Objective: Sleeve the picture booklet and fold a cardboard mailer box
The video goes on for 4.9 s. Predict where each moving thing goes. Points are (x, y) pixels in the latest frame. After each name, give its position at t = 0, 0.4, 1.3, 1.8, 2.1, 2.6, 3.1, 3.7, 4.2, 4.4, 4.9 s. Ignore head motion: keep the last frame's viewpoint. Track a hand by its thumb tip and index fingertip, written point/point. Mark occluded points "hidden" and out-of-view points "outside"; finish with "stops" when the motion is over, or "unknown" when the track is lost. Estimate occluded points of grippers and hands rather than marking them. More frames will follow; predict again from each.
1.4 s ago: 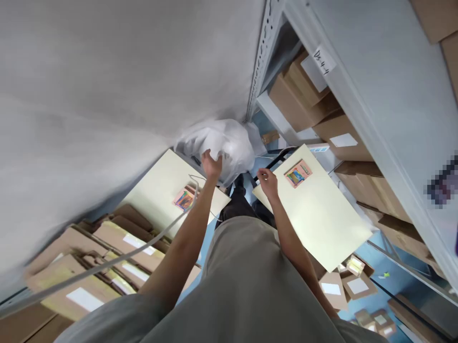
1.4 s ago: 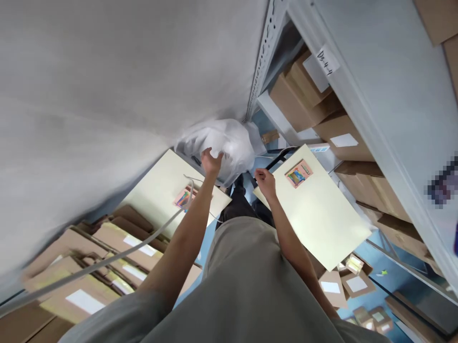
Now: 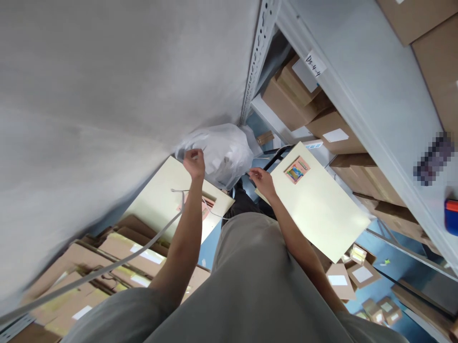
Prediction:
white foam wrapping sheet: hidden (223, 164) (235, 153) (301, 178) (316, 201) (340, 225) (335, 217) (325, 218) (325, 211) stops
right hand: (249, 172)/(248, 172) (237, 174)/(235, 167) (258, 168)/(255, 167) (339, 201)/(332, 200) (365, 228)/(355, 225) (361, 241)/(352, 239) (357, 237)/(348, 235) (348, 233)/(340, 232) (348, 227)/(345, 228) (342, 223)/(341, 220) (313, 222)/(310, 221)

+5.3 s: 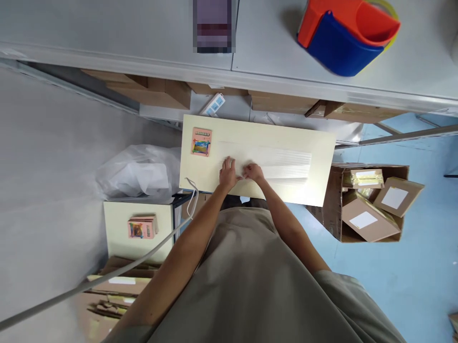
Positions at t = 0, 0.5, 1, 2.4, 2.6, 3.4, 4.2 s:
pink picture booklet: (201, 142) (201, 142) (201, 142) (201, 142) (201, 142) (276, 161) (279, 167)
left hand: (241, 177)/(235, 159) (241, 178)/(235, 159) (241, 178)/(235, 159) (194, 150)/(192, 147) (195, 151)/(193, 150) (266, 173)/(266, 173) (271, 178)/(271, 177)
right hand: (245, 168)/(245, 172) (308, 163)/(305, 172) (252, 169)/(254, 177) (205, 165)/(205, 155) (205, 164)/(205, 155) (280, 171)/(280, 172) (302, 176)/(305, 175)

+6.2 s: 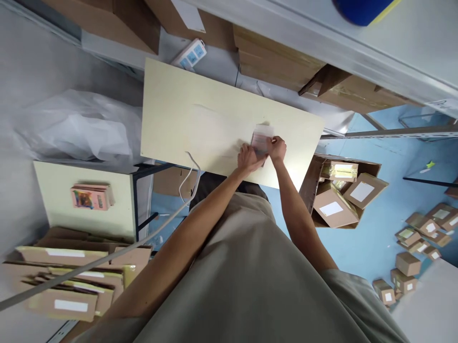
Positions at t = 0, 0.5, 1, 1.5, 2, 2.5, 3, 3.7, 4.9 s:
white foam wrapping sheet: (240, 135) (237, 133) (233, 133) (231, 133) (233, 133) (222, 132) (214, 127) (207, 124) (157, 96)
pink picture booklet: (261, 142) (257, 141) (246, 144) (239, 140) (243, 140) (224, 135) (214, 128) (205, 127) (160, 98)
left hand: (265, 157)/(256, 152) (259, 160)/(255, 153) (243, 159)/(242, 166) (226, 151)/(225, 145) (230, 150)/(236, 139) (215, 146)/(225, 137) (194, 148)/(201, 135) (198, 139)/(203, 129) (150, 158)/(153, 145)
right hand: (268, 138)/(268, 141) (267, 148)/(257, 136) (255, 132)/(257, 135) (252, 136)/(254, 125) (248, 152)/(251, 150) (223, 145)/(227, 144) (211, 141)/(213, 137) (213, 144)/(219, 139) (176, 151)/(178, 148)

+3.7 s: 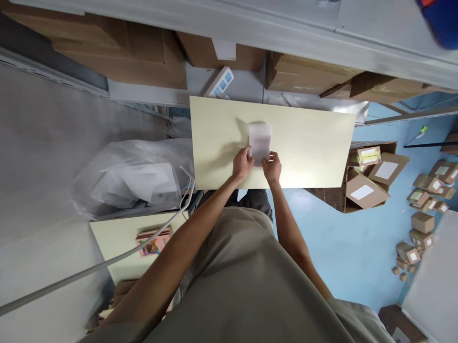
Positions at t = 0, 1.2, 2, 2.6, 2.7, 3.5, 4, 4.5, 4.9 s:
white foam wrapping sheet: (260, 143) (209, 128) stops
pink picture booklet: (260, 146) (212, 130) stops
cardboard mailer box with white label: (206, 342) (206, 342) (206, 342) (206, 342) outside outside (190, 302) (268, 185) (282, 161)
left hand: (250, 158)/(251, 147) (216, 187)/(216, 174) (214, 275)/(205, 270) (189, 341)/outside outside outside outside (242, 252)/(231, 232) (259, 181)/(250, 166)
right hand: (264, 159)/(266, 153) (243, 175)/(240, 171) (236, 256)/(233, 249) outside/(211, 342) outside outside (236, 288)/(234, 267) (319, 199)/(311, 190) (318, 175)/(313, 171)

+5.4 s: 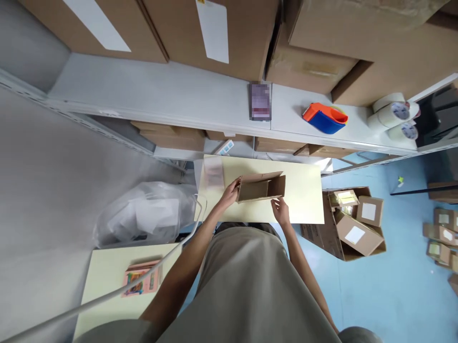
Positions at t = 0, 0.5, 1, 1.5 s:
left hand: (241, 184)/(244, 175) (237, 183)/(239, 178) (254, 188)/(248, 183) (261, 198)/(249, 182)
right hand: (272, 198)/(272, 197) (283, 185)/(277, 186) (292, 183)/(282, 188) (291, 185)/(282, 186)

